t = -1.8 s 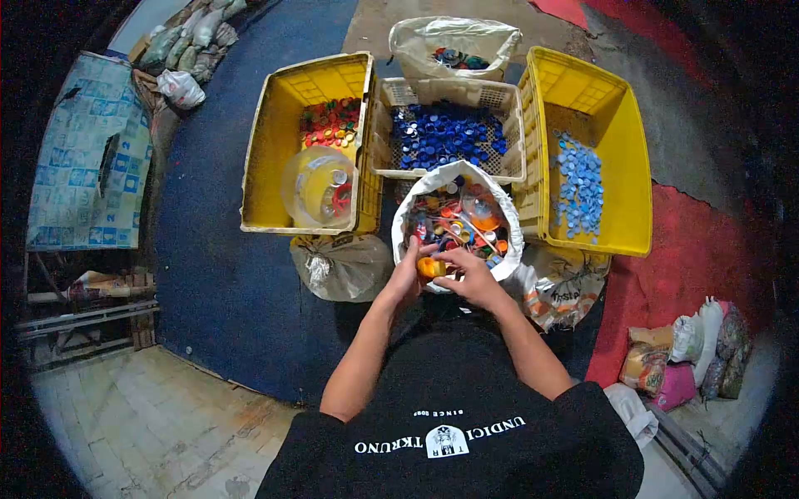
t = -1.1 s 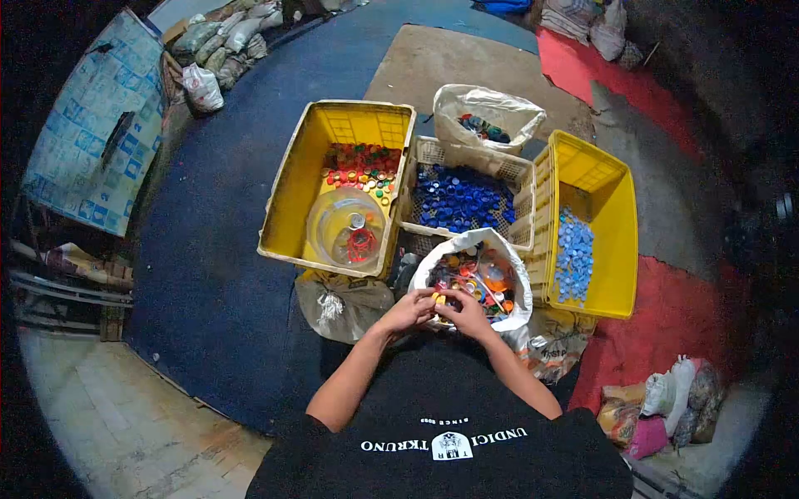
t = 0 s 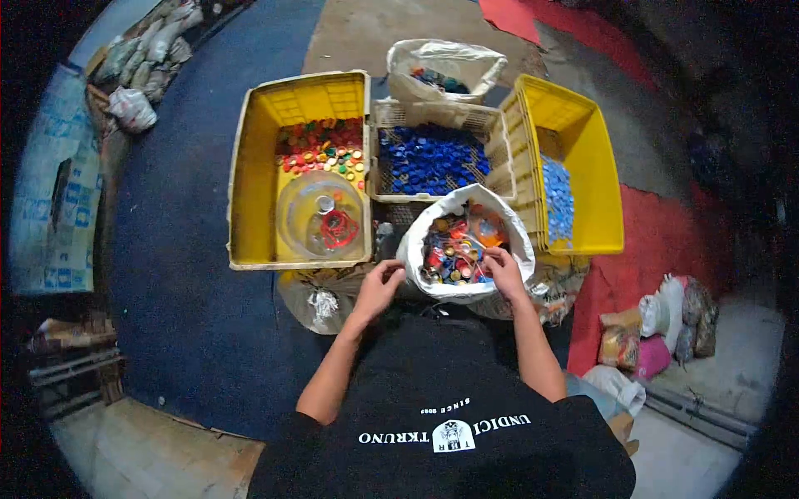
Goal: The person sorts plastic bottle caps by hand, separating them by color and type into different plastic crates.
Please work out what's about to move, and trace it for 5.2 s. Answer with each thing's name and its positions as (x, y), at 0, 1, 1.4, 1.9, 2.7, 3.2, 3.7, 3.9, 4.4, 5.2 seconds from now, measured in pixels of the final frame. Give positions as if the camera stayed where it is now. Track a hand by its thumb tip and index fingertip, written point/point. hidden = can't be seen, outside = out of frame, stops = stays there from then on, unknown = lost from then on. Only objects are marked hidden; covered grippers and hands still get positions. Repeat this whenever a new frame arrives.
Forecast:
pale yellow bottle cap: hidden hidden hidden hidden hidden (465, 282) (432, 282) (421, 279) (410, 290) (457, 302)
left hand: (403, 272)/(403, 264) (434, 316)/(442, 312) (466, 279)/(466, 274) (459, 293)/(459, 288) (440, 279)/(436, 268) (467, 286)/(468, 278) (434, 284)/(437, 275) (422, 279)/(424, 270) (413, 289)/(413, 278) (460, 312)/(459, 295)
right hand: (483, 257)/(483, 253) (465, 293)/(467, 286) (474, 302)/(474, 297) (481, 284)/(483, 277) (470, 260)/(476, 259) (473, 297)/(474, 283) (447, 296)/(443, 286) (466, 262)/(466, 257) (480, 253)/(485, 250) (463, 304)/(465, 302)

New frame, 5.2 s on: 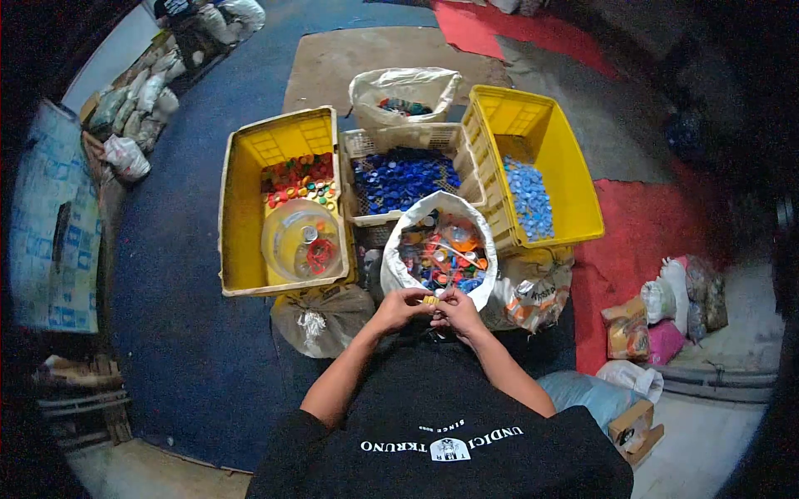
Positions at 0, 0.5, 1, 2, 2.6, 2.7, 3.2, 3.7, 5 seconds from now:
dark blue bottle caps: hidden hidden hidden hidden (447, 271) (447, 271) (444, 284) (460, 272) (484, 269)
left hand: (432, 308)/(431, 294) (272, 170)/(254, 172) (405, 292)/(413, 275) (401, 317)/(404, 314) (425, 295)/(424, 287) (438, 275)/(434, 263) (445, 292)/(444, 274) (417, 268)/(410, 253) (436, 290)/(432, 292)
right hand: (436, 302)/(437, 300) (330, 178)/(337, 171) (472, 267)/(473, 262) (431, 282)/(429, 268) (446, 275)/(452, 268) (449, 278)/(456, 270) (451, 288)/(448, 288) (463, 263)/(459, 260) (483, 261)/(478, 260)

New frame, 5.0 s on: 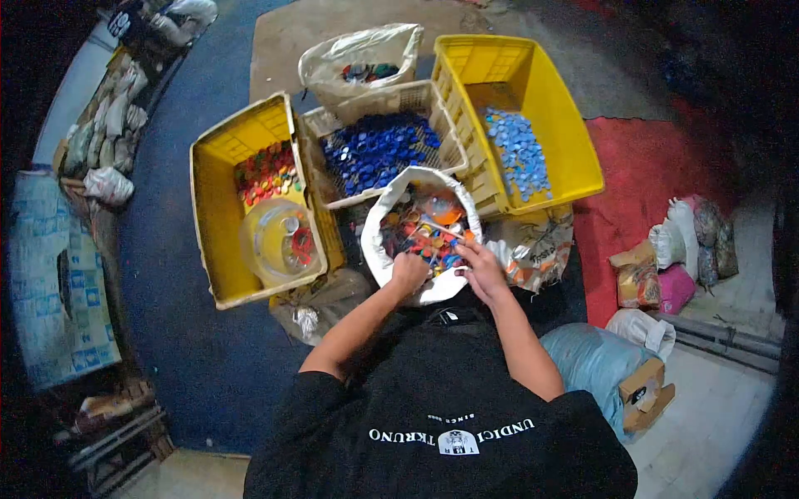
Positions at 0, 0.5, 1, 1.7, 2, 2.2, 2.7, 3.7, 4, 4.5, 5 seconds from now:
dark blue bottle caps: (463, 254) (479, 242) (456, 249) (423, 241) hidden hidden hidden hidden hidden hidden hidden
left hand: (420, 273)/(416, 275) (433, 252)/(427, 245) (430, 255)/(425, 251) (391, 223)/(417, 238) (316, 162)/(340, 162) (355, 203)/(359, 197) (433, 288)/(427, 287) (416, 257)/(415, 256) (421, 252)/(421, 251) (419, 259)/(406, 258) (437, 259)/(426, 232)
right hand: (460, 246)/(455, 244) (488, 233)/(471, 236) (465, 240)/(450, 240) (437, 218)/(423, 227) (449, 143)/(436, 154) (456, 186)/(447, 191) (423, 238)/(422, 231) (446, 264)/(449, 265) (446, 256)/(448, 252) (447, 242)/(452, 237) (448, 250)/(446, 244)

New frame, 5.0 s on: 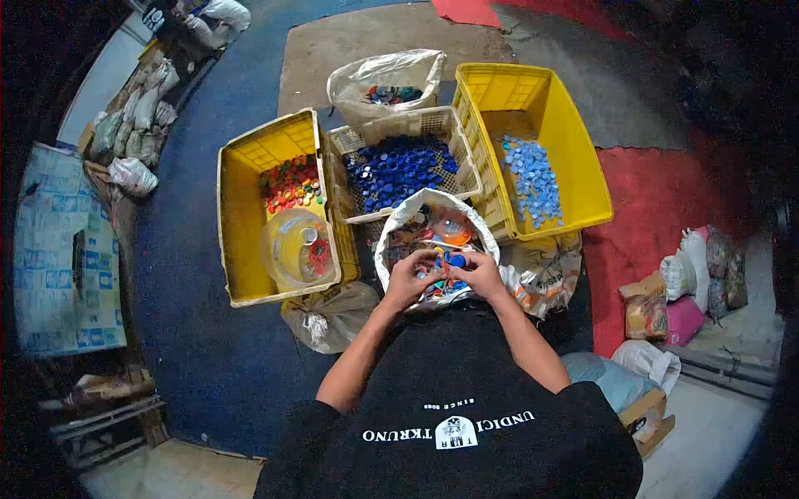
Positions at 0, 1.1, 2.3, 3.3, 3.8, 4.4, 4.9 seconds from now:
dark blue bottle caps: (456, 261) (448, 272) (479, 274) (487, 268) (494, 272) (449, 263) (422, 262)
left hand: (443, 276)/(434, 251) (442, 268)/(448, 257) (431, 262)/(433, 255) (423, 262)/(418, 257) (423, 266)/(415, 256) (429, 261)/(422, 266) (423, 275)/(416, 251)
right hand: (454, 269)/(453, 263) (450, 256)/(451, 259) (485, 266)/(484, 263) (488, 254)/(481, 254) (494, 257)/(488, 257) (455, 245)/(443, 250) (423, 264)/(422, 258)

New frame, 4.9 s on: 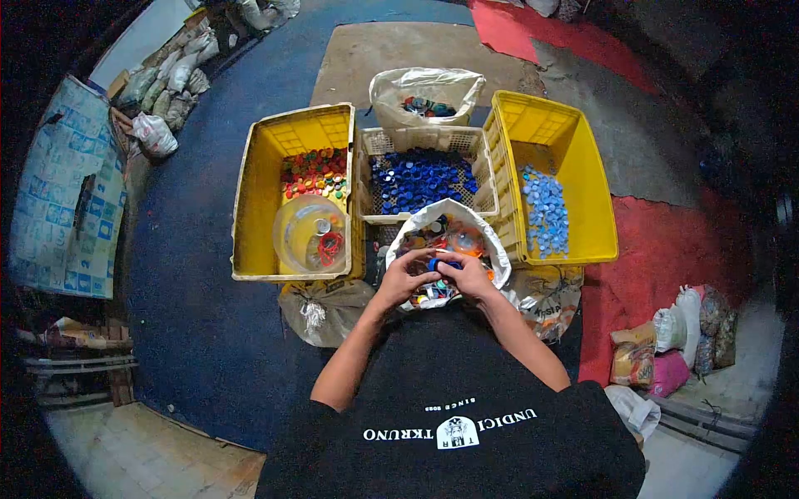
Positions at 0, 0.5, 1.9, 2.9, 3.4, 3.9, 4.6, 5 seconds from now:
dark blue bottle caps: (438, 264) (455, 260) hidden hidden hidden hidden hidden hidden
dark blue bottle caps: hidden hidden hidden hidden hidden (467, 245) (484, 286) (503, 294)
left hand: (438, 276)/(435, 253) (442, 272)/(444, 252) (446, 311)/(437, 303) (447, 271)/(444, 265) (436, 297)/(436, 287) (450, 266)/(445, 265) (468, 265)/(462, 257) (481, 254)/(471, 250)
right hand: (438, 267)/(437, 262) (454, 262)/(452, 257) (464, 259)/(467, 250) (446, 295)/(442, 294) (470, 251)/(470, 249) (463, 250)/(469, 238) (480, 293)/(483, 279) (497, 299)/(501, 286)

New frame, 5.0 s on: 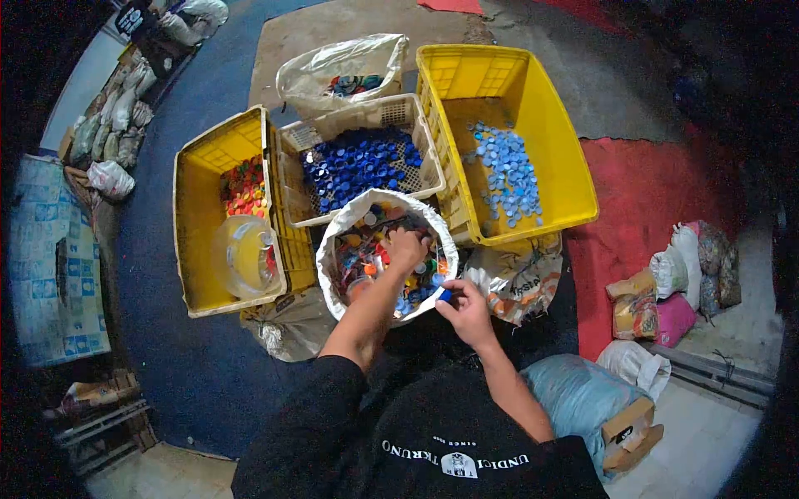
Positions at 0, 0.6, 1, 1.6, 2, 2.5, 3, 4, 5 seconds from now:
dark blue bottle caps: (447, 296) (421, 280) (397, 297) (475, 279) (476, 305) (473, 295) (469, 298) hidden hidden
left hand: (428, 241)/(416, 238) (384, 277)/(386, 284) (390, 304)/(382, 293) (395, 279)/(395, 269) (430, 256)/(426, 240) (431, 256)/(431, 243) (433, 245)/(429, 239) (302, 211)/(323, 215) (396, 329)/(400, 315)
right hand: (440, 303)/(444, 287) (413, 282)/(411, 278) (403, 302)/(402, 289) (456, 278)/(457, 267) (471, 300)/(467, 293) (466, 288)/(463, 284) (460, 292)/(457, 287) (427, 203)/(420, 198) (396, 251)/(398, 241)

